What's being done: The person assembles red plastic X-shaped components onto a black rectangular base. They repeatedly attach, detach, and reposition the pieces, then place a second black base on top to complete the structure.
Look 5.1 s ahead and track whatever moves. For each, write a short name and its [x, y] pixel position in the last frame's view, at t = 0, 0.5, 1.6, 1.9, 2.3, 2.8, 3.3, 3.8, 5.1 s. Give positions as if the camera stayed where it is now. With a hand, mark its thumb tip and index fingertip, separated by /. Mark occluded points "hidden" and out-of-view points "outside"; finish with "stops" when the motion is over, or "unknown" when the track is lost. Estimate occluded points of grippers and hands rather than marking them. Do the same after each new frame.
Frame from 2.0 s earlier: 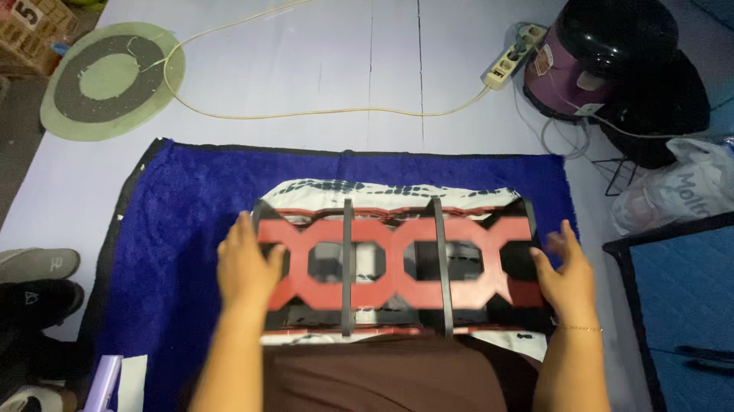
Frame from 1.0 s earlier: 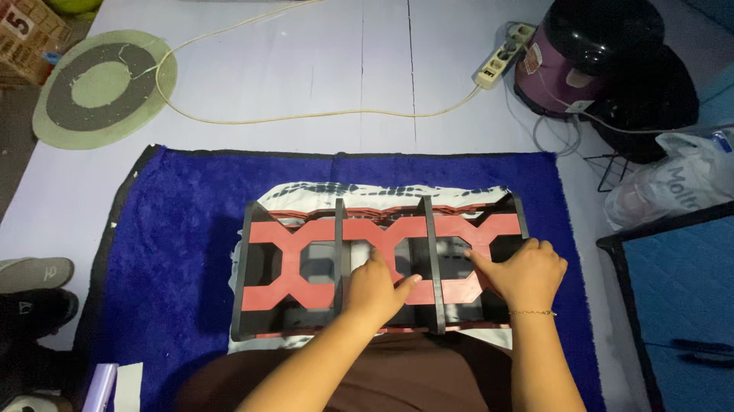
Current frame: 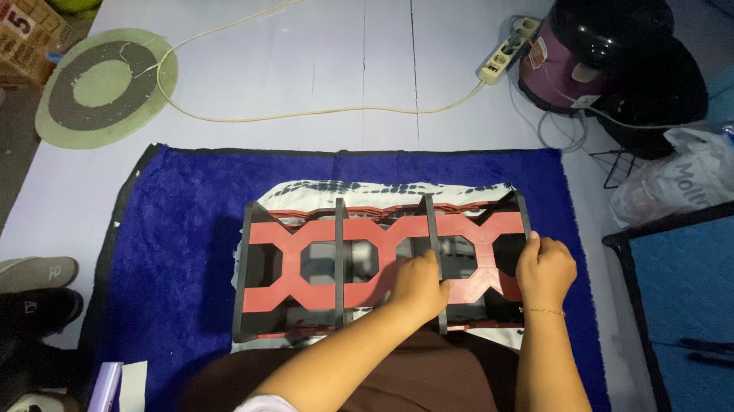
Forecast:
red and black plastic shelf rack: [387, 267] [384, 266] [389, 266] [389, 266] [387, 273] [392, 269] [394, 244] [390, 268] [387, 269]
left hand: [448, 285]/[430, 268] [410, 250]/[400, 217] [363, 303]/[330, 245] [361, 313]/[338, 284] [359, 315]/[335, 275] [270, 346]/[256, 318] [257, 271]/[236, 245] [274, 256]/[236, 228] [423, 256]/[411, 233]
right hand: [532, 235]/[535, 251] [480, 248]/[507, 216] [405, 304]/[399, 263] [388, 301]/[390, 274] [389, 306]/[390, 268] [507, 337]/[518, 311] [533, 273]/[573, 235] [527, 256]/[576, 228] [451, 255]/[450, 224]

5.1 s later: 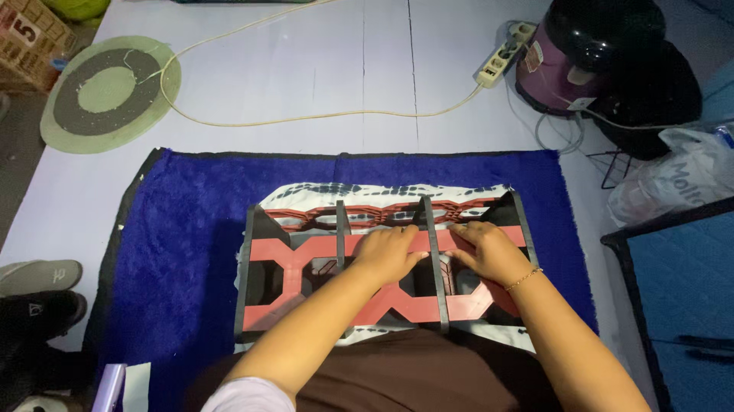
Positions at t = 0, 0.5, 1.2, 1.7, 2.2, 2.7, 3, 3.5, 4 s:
red and black plastic shelf rack: [388, 270] [387, 270] [390, 268] [391, 271] [398, 276] [459, 237] [470, 215] [490, 194] [421, 227]
left hand: [423, 257]/[411, 235] [342, 262]/[337, 225] [321, 261]/[303, 246] [326, 271]/[314, 237] [335, 259]/[325, 248] [336, 236]/[334, 222] [348, 228]/[339, 218] [338, 224]/[359, 234] [316, 238]/[307, 225]
right hand: [451, 256]/[449, 225] [402, 275]/[403, 236] [358, 259]/[360, 234] [373, 281]/[379, 240] [597, 292]/[556, 293] [624, 281]/[581, 267] [701, 290]/[642, 262] [665, 308]/[643, 314] [538, 339]/[558, 252]

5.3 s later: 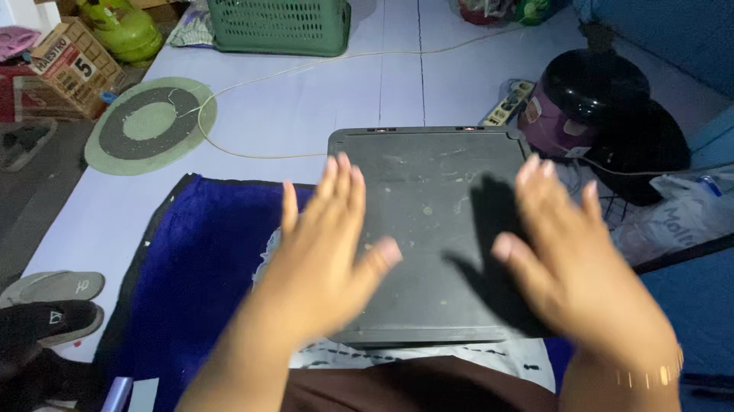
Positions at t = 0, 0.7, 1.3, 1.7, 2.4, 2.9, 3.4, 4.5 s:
red and black plastic shelf rack: [430, 238] [430, 238] [447, 238] [434, 207] [443, 197] [430, 199] stops
left hand: [391, 246]/[350, 171] [415, 292]/[387, 201] [364, 188]/[339, 145] [365, 159]/[348, 112] [426, 149]/[390, 92] [420, 172]/[382, 105] [431, 214]/[407, 145] [272, 130]/[343, 95]
right hand: [501, 247]/[524, 175] [490, 294]/[526, 212] [553, 234]/[555, 181] [562, 180]/[540, 149] [483, 137]/[508, 98] [469, 210]/[503, 139] [461, 219]/[498, 151] [442, 254]/[491, 190]

